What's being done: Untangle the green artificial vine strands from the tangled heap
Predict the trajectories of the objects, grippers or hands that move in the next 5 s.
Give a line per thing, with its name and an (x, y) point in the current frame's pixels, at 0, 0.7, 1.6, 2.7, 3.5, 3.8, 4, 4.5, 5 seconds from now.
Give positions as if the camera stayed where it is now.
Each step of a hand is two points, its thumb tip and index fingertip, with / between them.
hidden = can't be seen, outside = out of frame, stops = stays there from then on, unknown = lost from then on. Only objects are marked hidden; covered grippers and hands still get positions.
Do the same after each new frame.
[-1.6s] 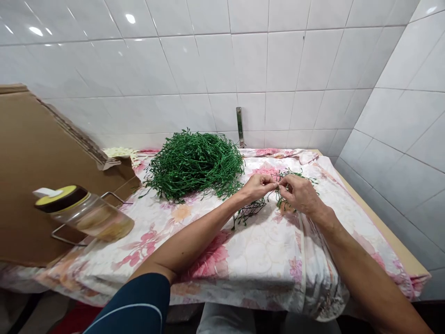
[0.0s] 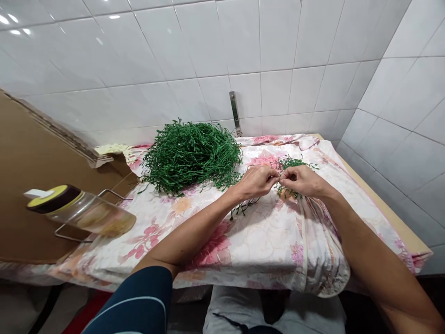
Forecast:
left hand: (278, 180)/(277, 184) (278, 173)/(276, 178) (277, 177)/(277, 180) (275, 180)/(276, 185) (275, 170)/(278, 169) (277, 171)/(278, 170) (275, 171)/(277, 169) (277, 168)/(276, 171) (276, 170)/(278, 173)
right hand: (281, 182)/(284, 186) (278, 174)/(282, 178) (280, 176)/(282, 180) (282, 178)/(282, 182) (282, 166)/(281, 166) (276, 170)/(277, 168) (277, 168)/(278, 168) (277, 168)/(280, 172) (295, 160)/(295, 162)

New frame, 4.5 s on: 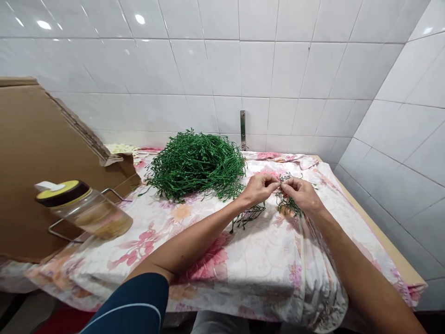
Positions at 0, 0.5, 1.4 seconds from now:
green artificial vine strand: (248, 214) (243, 222) (236, 209)
left hand: (280, 185)/(279, 188) (280, 187)/(281, 189) (255, 148)/(257, 153)
right hand: (281, 185)/(282, 189) (298, 179)/(297, 181) (285, 185)/(283, 182)

